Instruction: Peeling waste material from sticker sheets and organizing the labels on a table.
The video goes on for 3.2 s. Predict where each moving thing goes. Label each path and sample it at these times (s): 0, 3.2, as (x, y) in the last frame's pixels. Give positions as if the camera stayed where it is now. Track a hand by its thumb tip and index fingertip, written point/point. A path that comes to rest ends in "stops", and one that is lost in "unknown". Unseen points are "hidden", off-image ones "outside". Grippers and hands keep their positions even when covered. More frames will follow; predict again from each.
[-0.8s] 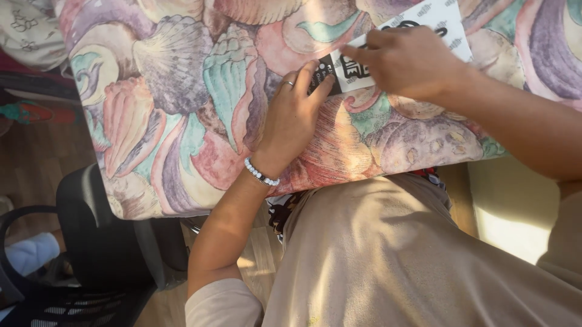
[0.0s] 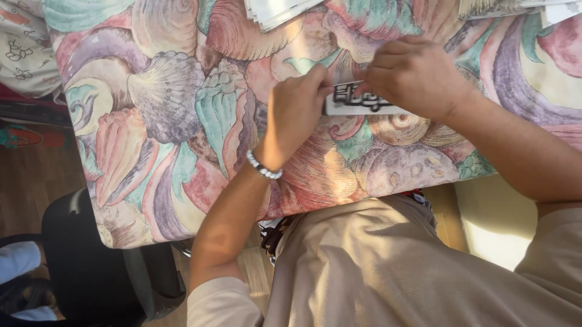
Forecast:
left hand: (331, 84)/(326, 90) (279, 23)/(273, 12)

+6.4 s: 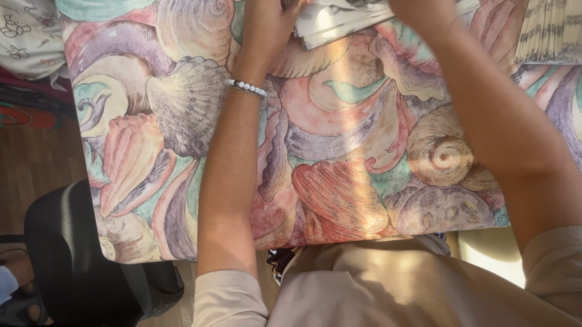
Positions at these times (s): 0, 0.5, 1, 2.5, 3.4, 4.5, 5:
white printed shawarma paper wrapper: hidden hidden (324, 15) (355, 51) (363, 52) (351, 49) (375, 128)

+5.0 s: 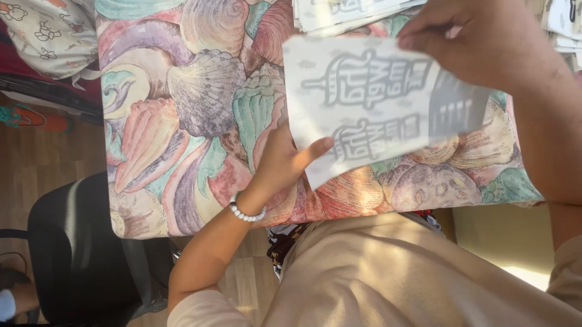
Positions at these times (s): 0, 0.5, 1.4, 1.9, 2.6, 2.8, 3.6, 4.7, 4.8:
white printed shawarma paper wrapper: (373, 102) (361, 126) (360, 126) (361, 127) (363, 129) (363, 129) (362, 130) (370, 125) (370, 127)
left hand: (327, 134)/(318, 117) (308, 80)/(312, 79) (297, 86)/(298, 87) (293, 91)/(304, 87) (299, 91)/(303, 94) (301, 92)/(305, 92) (278, 84)/(277, 87) (306, 107)/(334, 79) (309, 103)/(341, 79)
right hand: (400, 37)/(401, 36) (363, 75)/(358, 71) (363, 71)/(363, 79) (371, 84)/(342, 76) (373, 78)/(327, 83) (372, 79)/(323, 84) (372, 75)/(317, 85) (420, 75)/(382, 75) (420, 76)/(381, 76)

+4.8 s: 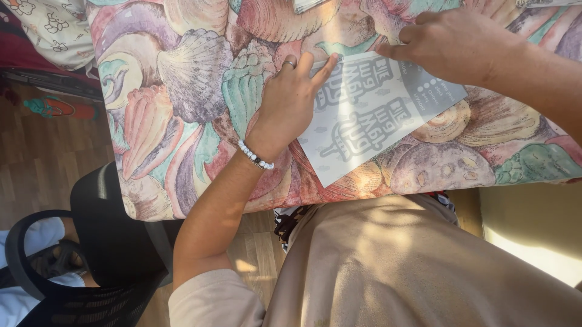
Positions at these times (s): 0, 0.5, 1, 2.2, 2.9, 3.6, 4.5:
left hand: (300, 84)/(333, 54) (313, 82)/(341, 55) (323, 86)/(334, 59) (340, 82)/(367, 49) (290, 83)/(308, 58) (304, 86)/(321, 60) (369, 73)/(363, 40)
right hand: (427, 43)/(381, 47) (418, 45)/(367, 48) (445, 43)/(423, 42) (482, 40)/(445, 36) (427, 49)/(416, 51) (440, 47)/(431, 51) (429, 34)/(417, 35)

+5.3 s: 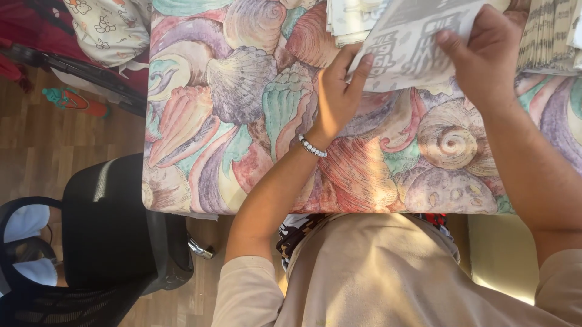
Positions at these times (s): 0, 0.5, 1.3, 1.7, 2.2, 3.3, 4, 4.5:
white printed shawarma paper wrapper: (416, 44) (436, 93) (409, 89) (423, 96) (423, 100) (417, 102) (419, 104) (424, 104)
left hand: (368, 60)/(372, 59) (346, 65)/(340, 46) (335, 86)/(340, 80) (341, 125)/(346, 120) (341, 128)/(342, 125) (340, 127)/(344, 135) (338, 127)/(345, 130) (338, 128)/(346, 129)
right hand: (435, 29)/(443, 22) (404, 66)/(412, 61) (378, 134)/(378, 133) (379, 137)/(379, 131) (377, 129)/(367, 125) (401, 127)/(388, 127) (443, 127)/(427, 128) (450, 126)/(439, 125)

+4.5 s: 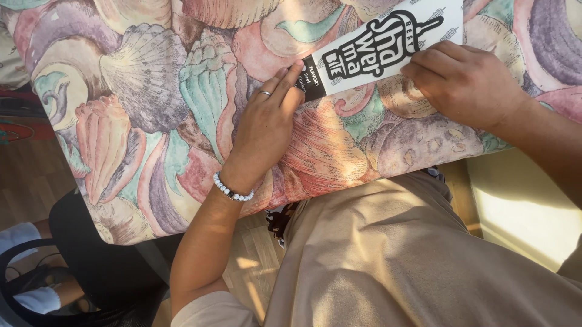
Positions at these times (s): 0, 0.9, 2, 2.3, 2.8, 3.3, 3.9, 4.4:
white printed shawarma paper wrapper: (384, 47) (372, 50) (372, 51) (374, 50) (370, 51) (374, 48) (374, 48) (373, 54)
left hand: (288, 105)/(298, 105) (285, 105)/(299, 99) (303, 96)/(312, 100) (303, 95)/(327, 79) (303, 95)/(330, 79) (318, 105)/(357, 77) (313, 99)/(344, 72) (340, 53)/(341, 42)
right hand: (422, 67)/(409, 69) (398, 13)/(402, 33) (435, 68)/(421, 67) (429, 63)/(421, 68) (373, 25)/(357, 28) (412, 63)/(410, 70) (400, 19)/(364, 21) (355, 53)/(353, 22)

